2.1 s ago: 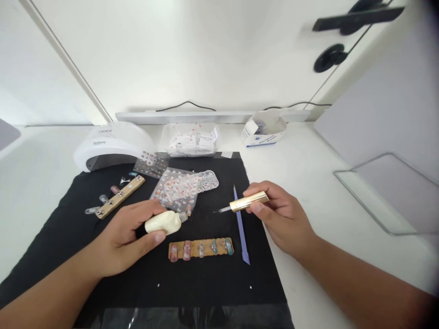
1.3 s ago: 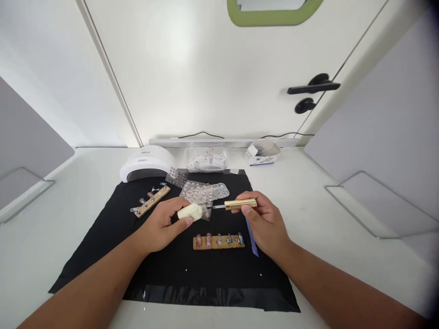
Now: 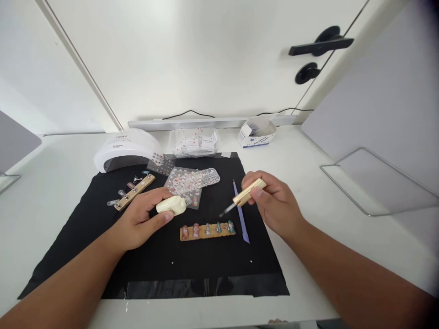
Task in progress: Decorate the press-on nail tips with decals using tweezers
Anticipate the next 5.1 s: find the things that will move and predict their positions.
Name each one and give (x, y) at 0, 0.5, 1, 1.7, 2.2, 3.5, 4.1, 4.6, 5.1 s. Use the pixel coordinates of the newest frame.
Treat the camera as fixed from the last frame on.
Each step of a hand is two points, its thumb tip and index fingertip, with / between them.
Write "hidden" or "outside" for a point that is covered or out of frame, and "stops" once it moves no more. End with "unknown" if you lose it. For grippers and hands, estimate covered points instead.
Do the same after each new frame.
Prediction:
cream nail polish bottle: (171, 206) (171, 204) (171, 204) (171, 204) (179, 213) (172, 206) stops
gold polish brush cap: (248, 192) (235, 203) (234, 198) (240, 194) (237, 189) (239, 195) (231, 204) (231, 211) (228, 203)
left hand: (173, 210)/(177, 209) (173, 206)/(176, 206) (172, 207)/(176, 206) (172, 207)/(176, 206) (178, 218)/(182, 216) (175, 211)/(178, 210) stops
right hand: (248, 186)/(243, 192) (232, 196)/(234, 204) (231, 192)/(234, 200) (235, 189)/(237, 196) (239, 187)/(234, 186) (240, 188)/(232, 197) (227, 199)/(228, 207) (225, 201)/(227, 210) (225, 196)/(228, 206)

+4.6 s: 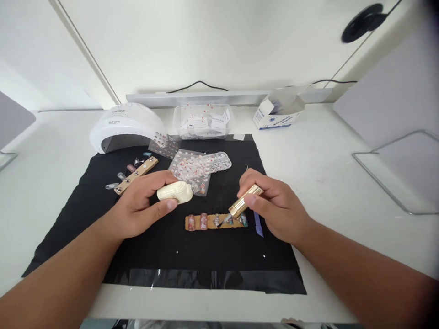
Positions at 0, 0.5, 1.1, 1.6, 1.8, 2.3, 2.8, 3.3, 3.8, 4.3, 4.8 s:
cream nail polish bottle: (176, 192) (175, 192) (176, 193) (182, 200) (186, 204) (188, 204) (190, 205) (174, 184) (176, 187) stops
gold polish brush cap: (245, 201) (241, 191) (243, 193) (262, 180) (258, 181) (257, 183) (230, 195) (248, 191) (232, 199) (233, 200) (236, 209)
left hand: (177, 197)/(181, 196) (178, 197)/(182, 195) (178, 199)/(183, 197) (182, 207)/(187, 204) (187, 210)/(190, 208) (189, 211)/(193, 208) (193, 214)/(195, 210) (175, 190)/(179, 189) (178, 193)/(180, 193) stops
right hand: (239, 189)/(240, 199) (239, 183)/(241, 195) (239, 182)/(241, 193) (267, 167)/(254, 179) (264, 170)/(250, 180) (265, 173)/(249, 181) (228, 192)/(225, 193) (252, 185)/(241, 188) (227, 197)/(227, 202) (231, 197)/(229, 202) (230, 205)/(228, 207)

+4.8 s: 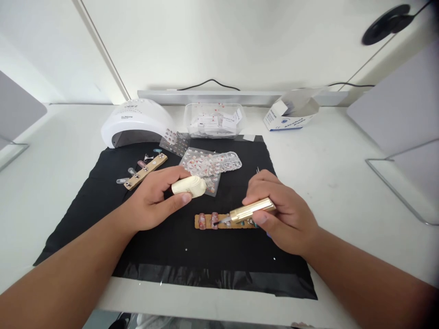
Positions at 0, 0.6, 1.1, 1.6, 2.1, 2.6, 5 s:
cream nail polish bottle: (189, 186) (189, 188) (189, 188) (189, 188) (193, 194) (196, 198) (191, 185)
gold polish brush cap: (252, 209) (247, 202) (249, 196) (258, 188) (268, 181) (260, 184) (228, 163)
left hand: (191, 192)/(192, 191) (191, 192)/(193, 191) (191, 193)/(193, 191) (191, 193)/(193, 191) (194, 200)/(198, 197) (198, 203)/(200, 201) (194, 195)/(199, 187)
right hand: (245, 205)/(243, 207) (245, 196)/(244, 203) (246, 191)/(245, 200) (257, 180)/(250, 186) (274, 177)/(258, 177) (260, 182)/(248, 181) unknown

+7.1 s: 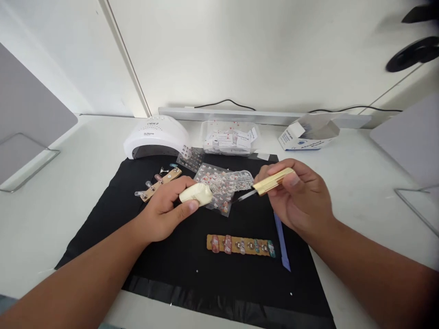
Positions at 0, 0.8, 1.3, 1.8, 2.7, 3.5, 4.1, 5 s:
gold polish brush cap: (274, 181) (240, 215) (238, 215) (239, 217) (235, 209) (239, 216) (239, 208) (263, 179)
right hand: (278, 175)/(264, 178) (235, 211)/(236, 211) (234, 210)/(235, 211) (235, 213)/(236, 214) (231, 203)/(235, 207) (235, 211)/(235, 213) (237, 201)/(240, 205) (274, 172)/(262, 174)

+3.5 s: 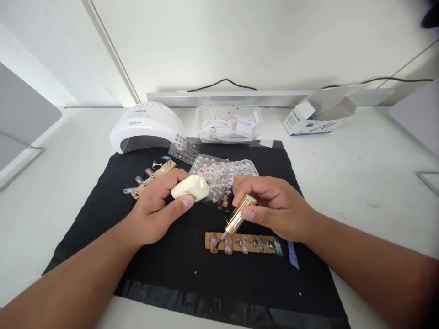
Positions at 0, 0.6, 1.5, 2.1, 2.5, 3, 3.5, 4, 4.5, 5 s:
cream nail polish bottle: (191, 188) (191, 188) (195, 196) (207, 204) (213, 203) (213, 197) (246, 179) (316, 169) (303, 167) (304, 167)
gold polish brush cap: (240, 213) (240, 203) (268, 169) (247, 187) (250, 184) (247, 180) (286, 159) (344, 155) (325, 153) (322, 151)
left hand: (193, 195)/(195, 192) (193, 196)/(195, 192) (198, 201)/(202, 200) (211, 214)/(211, 206) (219, 214)/(217, 206) (225, 208)/(217, 200) (192, 200)/(191, 179) (147, 153)/(146, 148) (160, 165)/(160, 160) (155, 161)/(154, 156)
right hand: (235, 208)/(236, 209) (237, 196)/(241, 201) (283, 159)/(267, 163) (246, 189)/(243, 174) (245, 192)/(225, 173) (213, 206)/(212, 193) (249, 178)/(253, 178) (309, 165)/(334, 178) (300, 166)/(317, 173) (301, 167)/(313, 174)

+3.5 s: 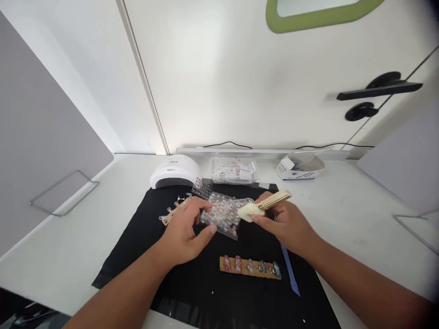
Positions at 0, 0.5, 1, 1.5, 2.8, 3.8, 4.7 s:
cream nail polish bottle: (250, 212) (303, 208) (295, 206) stops
gold polish brush cap: (274, 199) (319, 198) (309, 196) (307, 194) (304, 194) (303, 195) (300, 193)
left hand: (212, 224)/(211, 209) (178, 189)/(176, 184) (183, 198)/(182, 194) (181, 195)/(179, 190) (184, 203)/(181, 196) (185, 198)/(181, 191) (166, 215)/(164, 206)
right hand: (251, 211)/(255, 212) (298, 205)/(318, 215) (293, 205)/(307, 211) (294, 206)/(304, 212) (293, 207)/(304, 211) (294, 209)/(303, 212) (291, 211)/(300, 214)

